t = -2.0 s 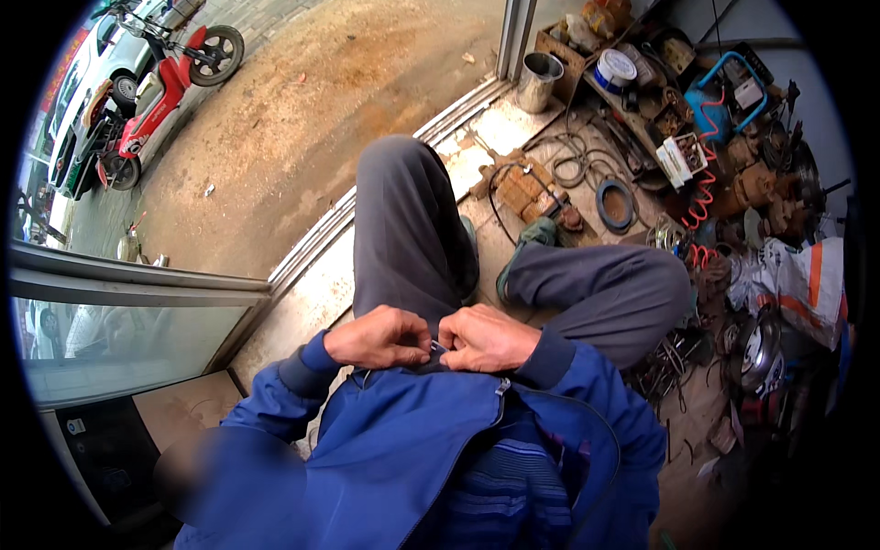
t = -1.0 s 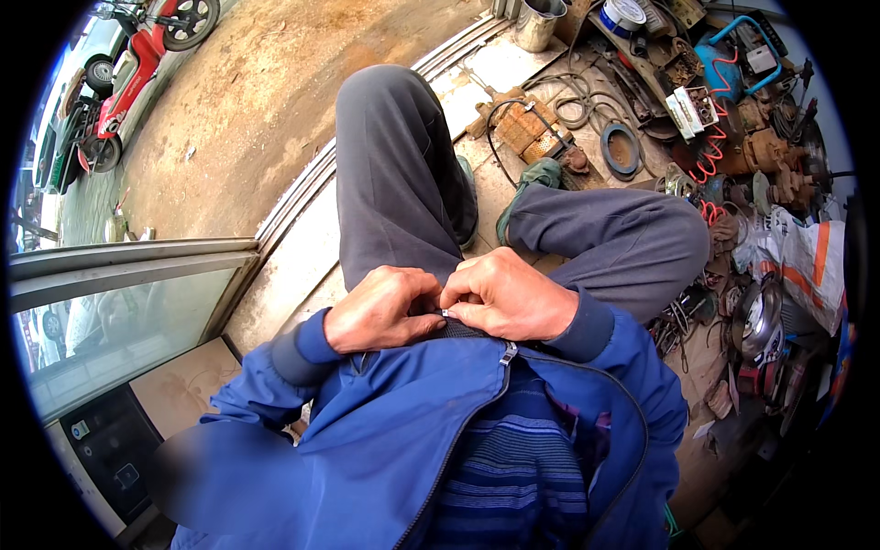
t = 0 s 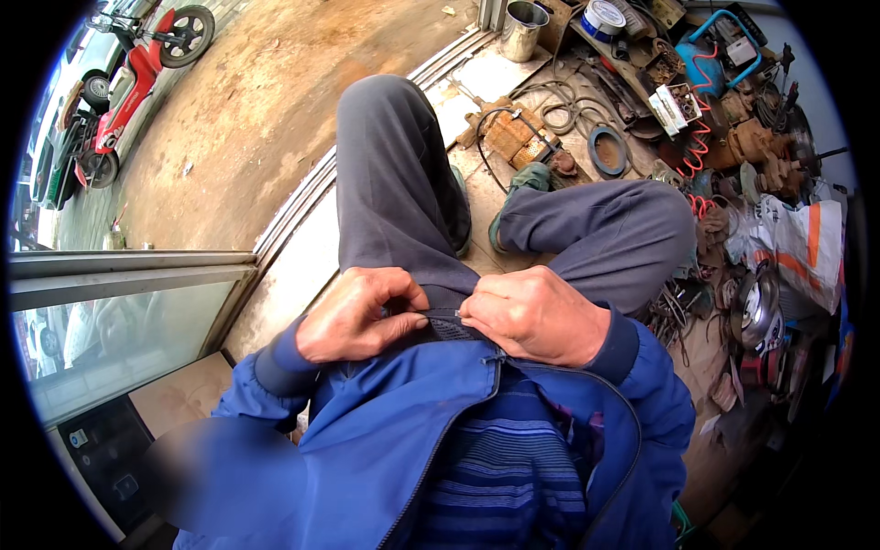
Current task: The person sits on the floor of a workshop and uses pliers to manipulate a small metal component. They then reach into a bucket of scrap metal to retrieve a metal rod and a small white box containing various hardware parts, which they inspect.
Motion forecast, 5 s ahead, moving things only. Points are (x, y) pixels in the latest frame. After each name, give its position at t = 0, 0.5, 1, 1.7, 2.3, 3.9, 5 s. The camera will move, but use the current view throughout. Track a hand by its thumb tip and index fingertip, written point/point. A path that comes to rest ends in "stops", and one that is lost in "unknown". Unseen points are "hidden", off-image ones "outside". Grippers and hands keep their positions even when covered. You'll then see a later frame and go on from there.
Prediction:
left hand: (421, 323)/(419, 309) (416, 325)/(413, 313) (448, 315)/(447, 302) (588, 429)/(589, 419) (470, 315)/(477, 304) (455, 93)/(468, 82) (346, 45)/(342, 47)
right hand: (473, 324)/(475, 315) (563, 373)/(566, 364) (481, 328)/(488, 306) (579, 449)/(578, 448) (557, 379)/(570, 373) (630, 304)/(626, 305) (632, 350)/(643, 350)

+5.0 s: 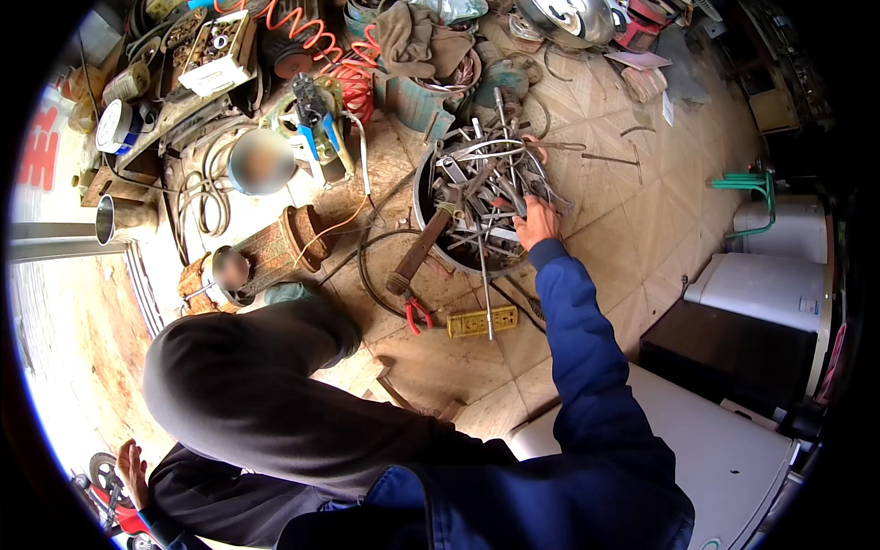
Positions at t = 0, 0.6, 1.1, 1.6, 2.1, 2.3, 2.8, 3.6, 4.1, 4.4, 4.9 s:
long metal rod: (487, 289) (487, 289) (498, 275) (496, 230) (483, 273) (478, 282) hidden hidden hidden hidden hidden
left hand: (130, 446)/(131, 441) (130, 447)/(131, 440) (130, 444)/(131, 437) (129, 447)/(130, 440) (135, 449)/(133, 441) (138, 442)/(135, 434) (140, 408)/(129, 395) (124, 408)/(118, 381) (123, 412)/(116, 387) (125, 419)/(118, 394) (131, 415)/(122, 397)
right hand: (517, 220)/(525, 202) (510, 233)/(526, 214) (490, 268)/(494, 265) (500, 229)/(499, 221) (479, 285)/(483, 264) (493, 270)/(495, 251) (301, 158)/(296, 144) (208, 34)/(208, 29) (212, 36)/(210, 35) (230, 27)/(236, 19) (252, 26)/(254, 20)

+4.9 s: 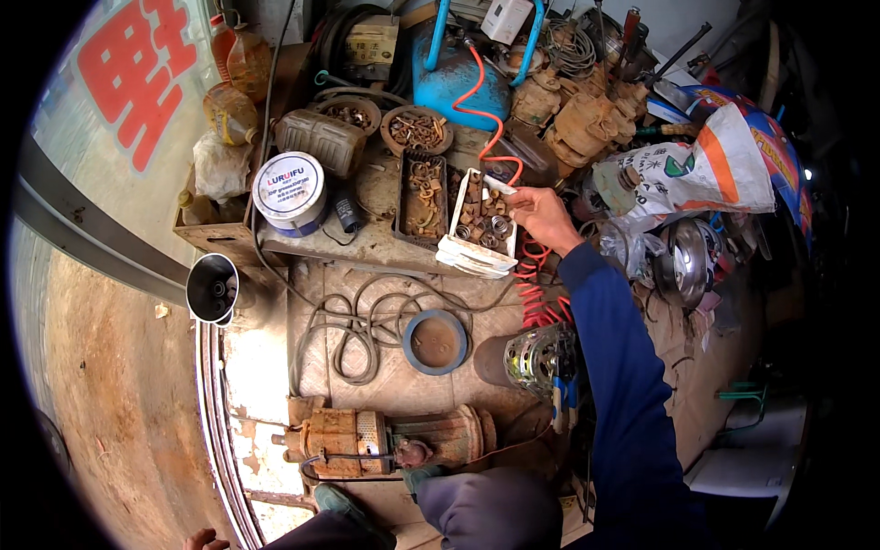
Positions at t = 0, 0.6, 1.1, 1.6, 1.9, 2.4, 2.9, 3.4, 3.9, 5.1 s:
white box of rusty nuts and fittings: (484, 216) (484, 216) (482, 215) (530, 216) (564, 222) (549, 224) (527, 219) (516, 214) (479, 217) (485, 213)
dark rectangular tray of rusty parts: (422, 197) (422, 197) (422, 197) (422, 197) (422, 197) (422, 197) (422, 197) (422, 197) (422, 197) (346, 247)
right hand: (512, 213)/(509, 201) (521, 221)/(519, 210) (504, 237)/(511, 252) (557, 233)/(556, 246) (585, 242)/(584, 254) (571, 244)/(570, 257) (553, 237)/(555, 252) (542, 233)/(542, 247) (496, 233)/(515, 234) (342, 320)/(343, 314)

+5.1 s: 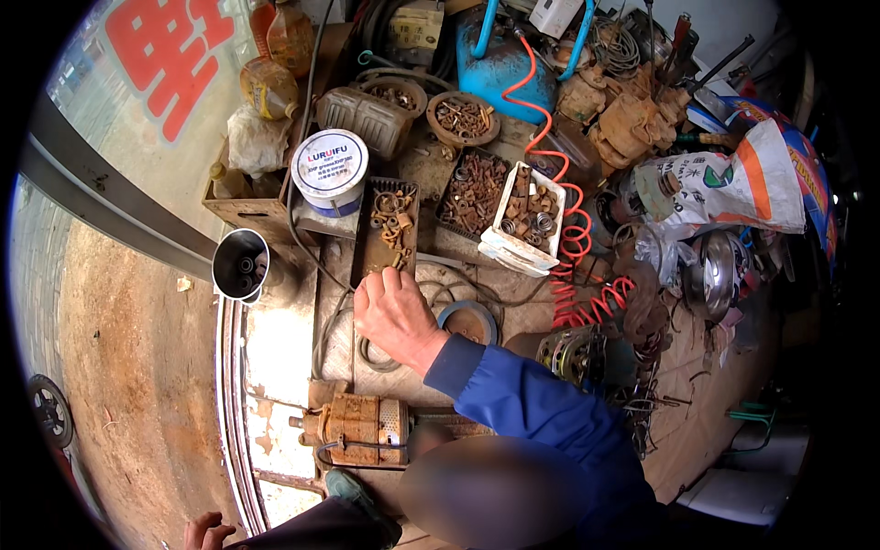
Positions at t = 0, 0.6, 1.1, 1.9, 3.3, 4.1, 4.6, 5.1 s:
dark rectangular tray of rusty parts: (389, 231) (390, 229) (438, 193) (475, 186) (469, 192) stops
grimy ribbed plastic oil bottle: (363, 120) (363, 120) (363, 120) (363, 120) (363, 120) (369, 119) (387, 115) (265, 130)
right hand: (378, 306)/(381, 300) (376, 302)/(381, 298) (413, 257)/(415, 245) (474, 225)/(488, 203) (455, 143)/(460, 142) (393, 132)/(418, 108) (430, 137)/(423, 137) (279, 140)/(299, 143)

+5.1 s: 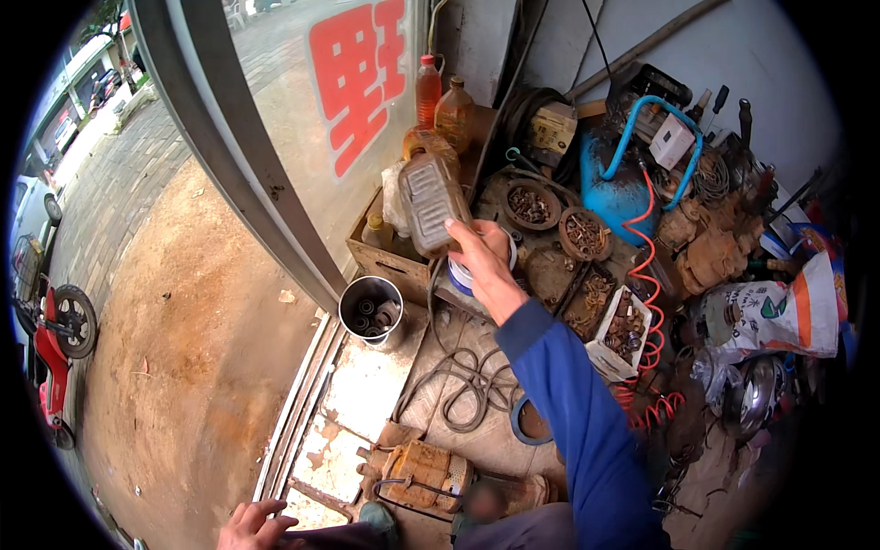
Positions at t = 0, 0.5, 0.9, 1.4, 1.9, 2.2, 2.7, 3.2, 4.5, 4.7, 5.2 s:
white box of rusty nuts and fittings: (623, 330) (623, 330) (623, 330) (623, 330) (623, 330) (626, 331) (629, 331) (612, 368) (488, 422) stops
white box of bolts and springs: hidden hidden hidden hidden hidden hidden hidden (651, 351) (651, 351) (642, 356) (637, 377)
grimy ribbed plastic oil bottle: (433, 202) (402, 190) stops
left hand: (289, 541)/(291, 522) (285, 539)/(288, 520) (285, 536)/(291, 515) (288, 540)/(294, 521) outside/(293, 534) outside/(292, 538) outside/(290, 540) outside unknown
right hand: (451, 220)/(459, 224) (455, 334)/(459, 320) (508, 408)/(507, 399) (641, 361)/(627, 375) (632, 352)/(619, 360) (632, 349)/(623, 362) (634, 344)/(630, 359) (626, 385)/(618, 399) (619, 374)/(606, 377) (617, 359)/(603, 363) (611, 373)/(610, 374)

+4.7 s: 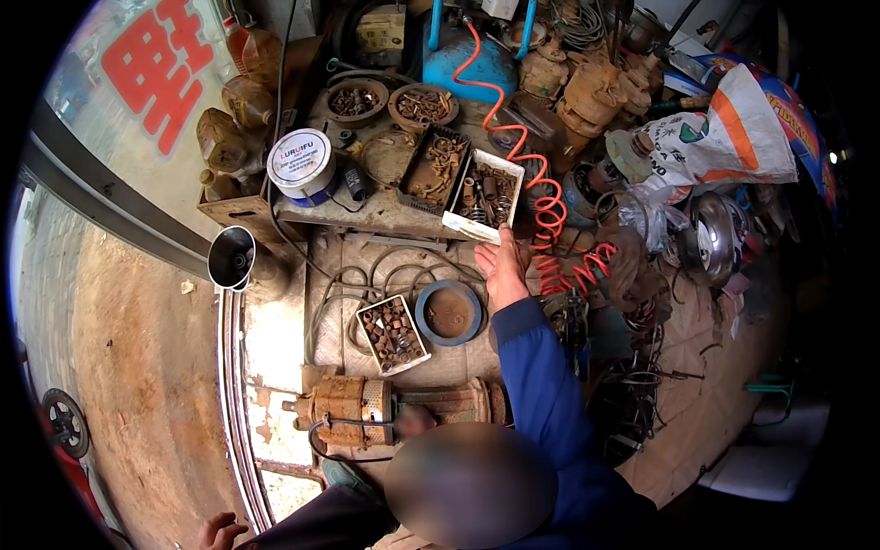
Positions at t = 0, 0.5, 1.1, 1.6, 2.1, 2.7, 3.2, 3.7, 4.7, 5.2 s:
white box of bolts and springs: (485, 195) (482, 220) hidden hidden hidden hidden outside hidden hidden hidden
right hand: (505, 224)/(497, 236) (503, 241)/(507, 244) (458, 440)/(445, 438) (367, 537)/(351, 520) (375, 503)/(365, 489) (363, 511)/(347, 494) (387, 499)/(371, 490) outside/(355, 529) outside/(354, 542) outside/(354, 533)

